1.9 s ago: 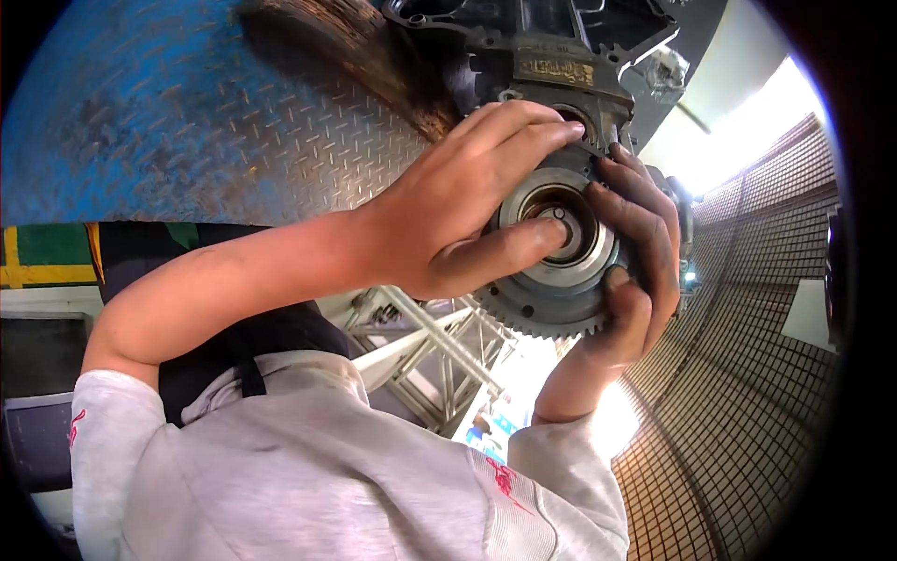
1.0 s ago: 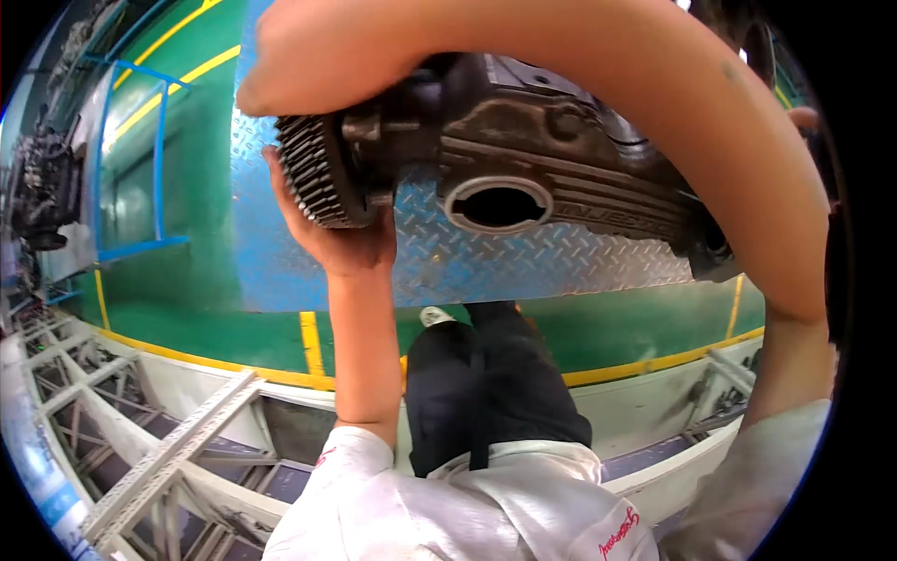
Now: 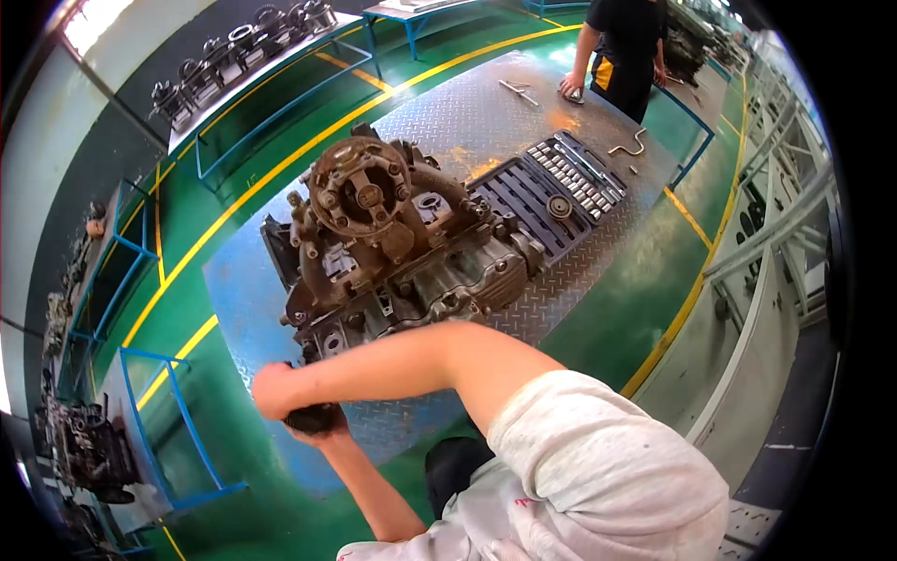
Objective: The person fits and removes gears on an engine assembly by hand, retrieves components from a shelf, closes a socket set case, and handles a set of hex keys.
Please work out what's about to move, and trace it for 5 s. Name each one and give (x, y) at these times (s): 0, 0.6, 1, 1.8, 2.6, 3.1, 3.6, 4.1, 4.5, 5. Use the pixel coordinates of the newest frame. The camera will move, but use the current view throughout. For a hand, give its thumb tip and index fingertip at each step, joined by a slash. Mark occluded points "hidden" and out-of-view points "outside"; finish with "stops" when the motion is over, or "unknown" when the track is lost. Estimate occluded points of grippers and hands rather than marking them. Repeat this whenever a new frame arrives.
large toothed metal gear: (311, 417) (421, 483) (598, 425) (717, 288) (758, 247) (764, 272) (764, 283) (767, 284) (770, 274) (770, 276)
left hand: (282, 408)/(288, 386) (397, 449)/(430, 432) (565, 384)/(586, 388) (705, 312)/(708, 313) (755, 228)/(748, 238) (740, 214)/(732, 215) (715, 216)/(706, 216) (717, 217)/(708, 220) (708, 226)/(697, 231) (657, 257)/(649, 266)
right hand: (280, 408)/(277, 403) (400, 463)/(422, 443) (597, 406)/(605, 403) (742, 261)/(747, 272) (769, 247)/(763, 249) (773, 264)/(770, 271) (774, 276)/(770, 279) (774, 271)/(771, 274) (776, 266)/(774, 260) (771, 277)/(770, 270)

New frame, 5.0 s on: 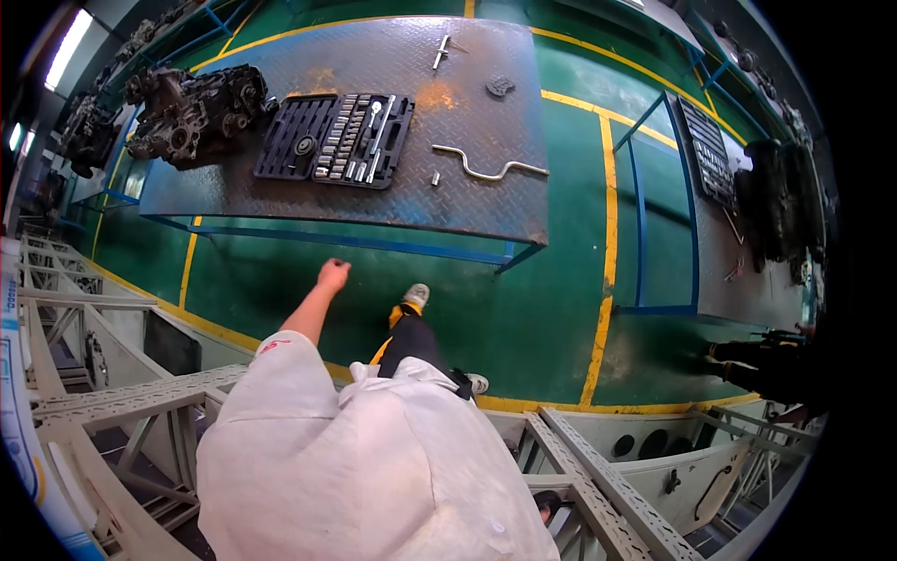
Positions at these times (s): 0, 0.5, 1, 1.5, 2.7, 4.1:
large toothed metal gear: (548, 503) (498, 463) (545, 504) stops
small round idler pulley: (304, 144) (303, 144) (304, 140) (384, 138) (613, 440) (564, 518)
left hand: (348, 263)/(341, 264) (312, 156)/(288, 154) (311, 138)/(313, 139) (373, 135)/(406, 144) (514, 266)/(509, 289) (612, 333)/(599, 343)
right hand: (524, 503)/(540, 497) (493, 438)/(490, 440) (479, 358)/(480, 358) (434, 238)/(461, 233) (616, 458)/(624, 423) (564, 531)/(566, 520)

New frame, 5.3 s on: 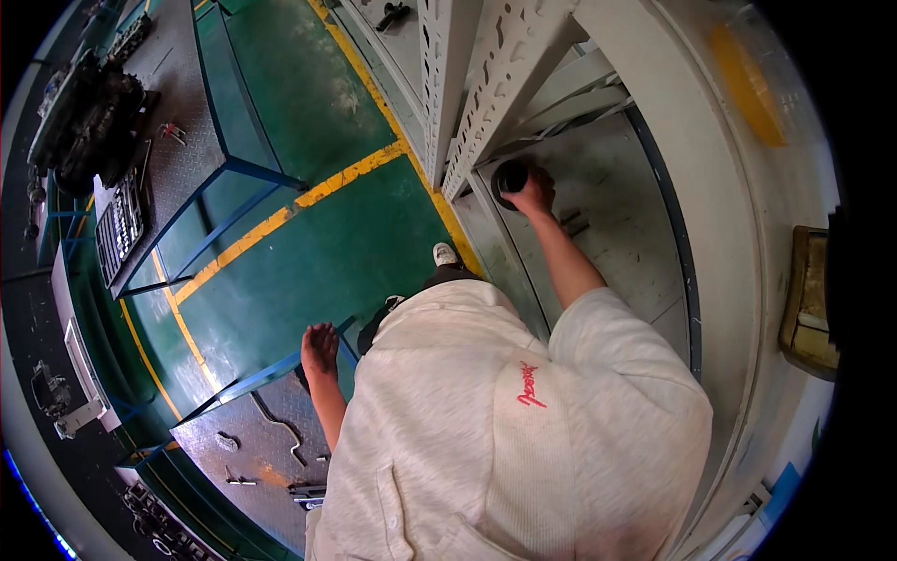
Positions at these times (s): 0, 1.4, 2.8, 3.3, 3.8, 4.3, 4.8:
large toothed metal gear: (506, 189) (511, 196) (368, 248) (309, 193) (354, 95) (428, 71) (445, 87)
small round idler pulley: (513, 177) (516, 186) (358, 232) (300, 183) (352, 95) (428, 73) (445, 86)
left hand: (307, 328)/(320, 325) (520, 220)/(492, 211) (369, 241)/(338, 241) (305, 181)/(281, 186) (350, 87)/(342, 85) (437, 63)/(439, 70) (458, 77)/(456, 79)
right hand: (506, 195)/(531, 160) (503, 197)/(523, 174) (355, 221)/(357, 226) (313, 167)/(320, 177) (366, 90)/(364, 99) (441, 69)/(440, 71) (455, 82)/(460, 99)

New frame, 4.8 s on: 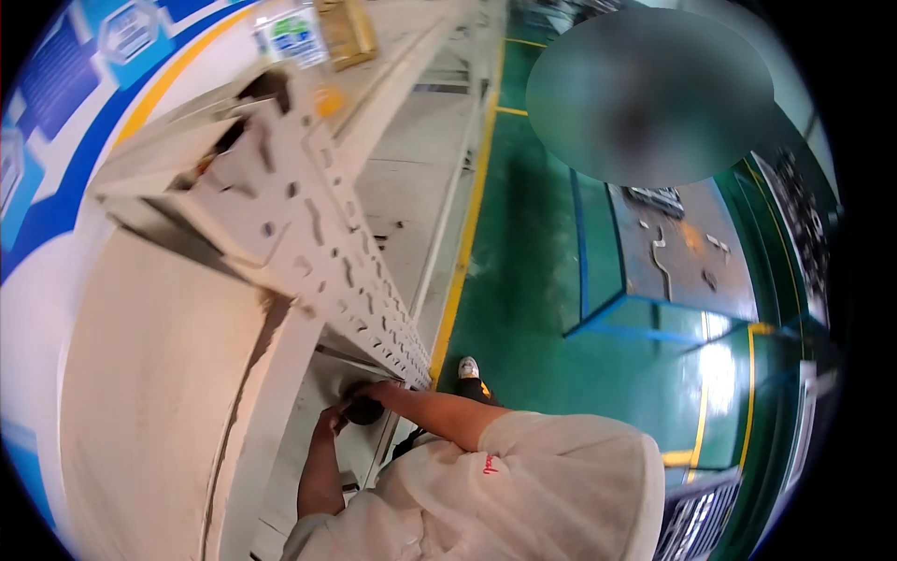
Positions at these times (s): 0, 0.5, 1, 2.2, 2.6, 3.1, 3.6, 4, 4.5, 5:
large toothed metal gear: (363, 404) (355, 403) (356, 407) (354, 424) hidden hidden hidden hidden hidden hidden
small round idler pulley: (362, 408) (354, 407) (354, 411) (351, 426) hidden hidden hidden hidden hidden hidden
left hand: (347, 401)/(349, 404) (341, 400)/(342, 403) (343, 403)/(341, 403) (449, 479)/(444, 483) (457, 407)/(455, 411) (465, 253)/(464, 258) (487, 207)/(486, 211) (504, 178)/(501, 182) (586, 141)/(585, 140) (614, 147)/(611, 146)
right hand: (354, 398)/(362, 389) (354, 395)/(368, 390) (345, 405)/(356, 401) (563, 324)/(565, 328) (566, 325)/(568, 327) (595, 286)/(594, 291) (584, 261)/(579, 262) (614, 214)/(613, 219) (623, 216)/(618, 224) (625, 225)/(624, 231)

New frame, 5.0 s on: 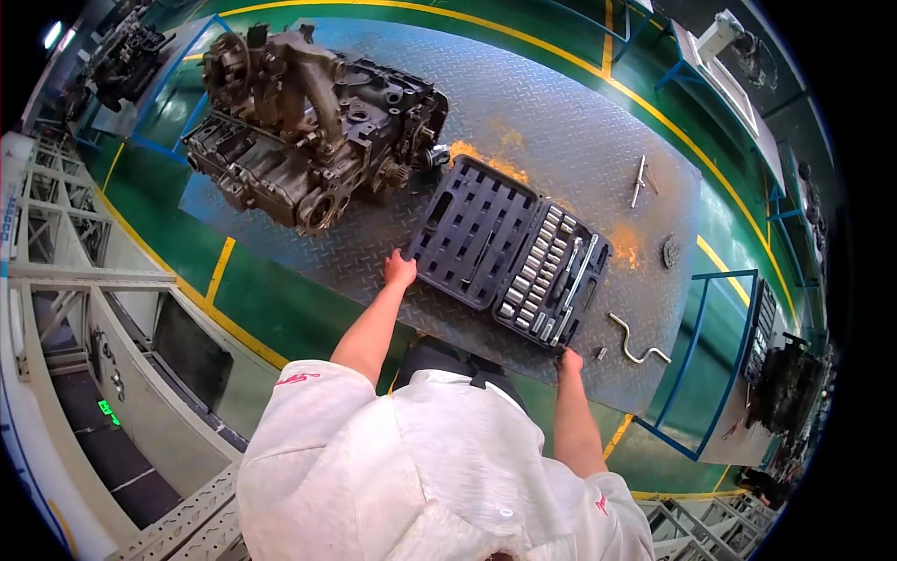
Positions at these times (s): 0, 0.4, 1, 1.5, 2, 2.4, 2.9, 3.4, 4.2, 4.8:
L-shaped hex key: (479, 259) (479, 259) (479, 259) (484, 250) (496, 244) (559, 334) (608, 379) (620, 362) stops
small chrome socket: (601, 353) (601, 353) (601, 353) (601, 353) (601, 353) (601, 353) (601, 353) (601, 353) (604, 344) (565, 244)
left hand: (412, 260)/(398, 251) (403, 257)/(392, 250) (394, 253)/(386, 246) (399, 259)/(389, 250) (401, 253)/(387, 242) (395, 254)/(386, 239) (411, 262)/(390, 254) (470, 311)/(464, 306) (427, 341)/(422, 340) (409, 355)/(406, 353)
right hand: (564, 345)/(566, 346) (559, 348)/(559, 351) (556, 327)/(567, 323) (462, 282)/(463, 274) (481, 267)/(482, 264) (546, 334)/(551, 331) (610, 373)/(610, 373) (615, 339)/(615, 337) (594, 347)/(602, 341) (560, 237)/(560, 240)

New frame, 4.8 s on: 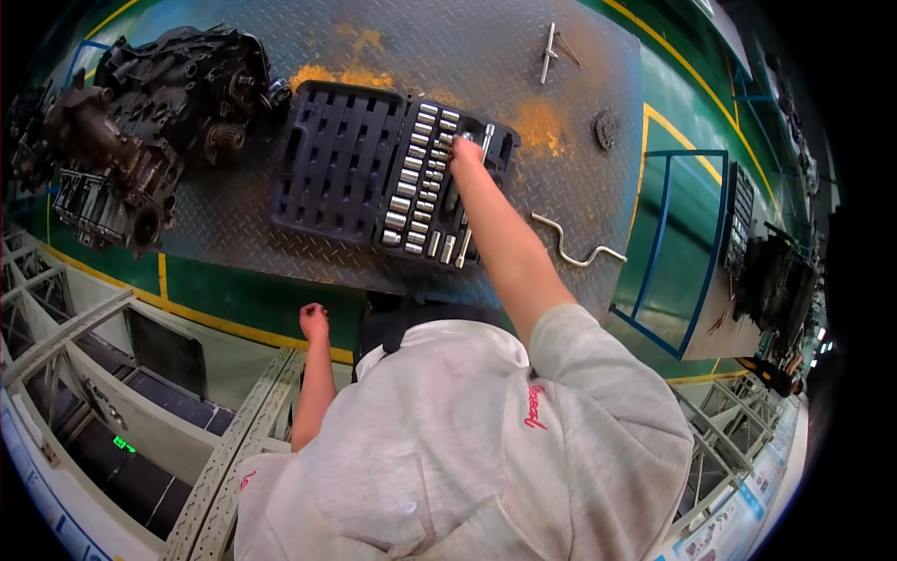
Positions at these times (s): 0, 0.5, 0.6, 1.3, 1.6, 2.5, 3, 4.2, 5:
black socket set case: (392, 174) (392, 174) (394, 172) (394, 170) (419, 177) (431, 179) (421, 173) (424, 175) (441, 182)
left hand: (318, 304)/(316, 302) (289, 235)/(269, 232) (297, 225)/(275, 222) (285, 230)/(271, 218) (356, 249)/(331, 217) (369, 254)/(342, 227) (356, 252)/(334, 225) (359, 251)/(335, 224) (387, 256)/(363, 224)
right hand: (453, 135)/(453, 139) (455, 137)/(459, 141) (453, 143)/(462, 147) (492, 210)/(499, 218) (492, 219)/(505, 214) (462, 132)/(467, 120) (460, 139)/(475, 122) (444, 196)/(445, 199) (443, 195)/(458, 171)

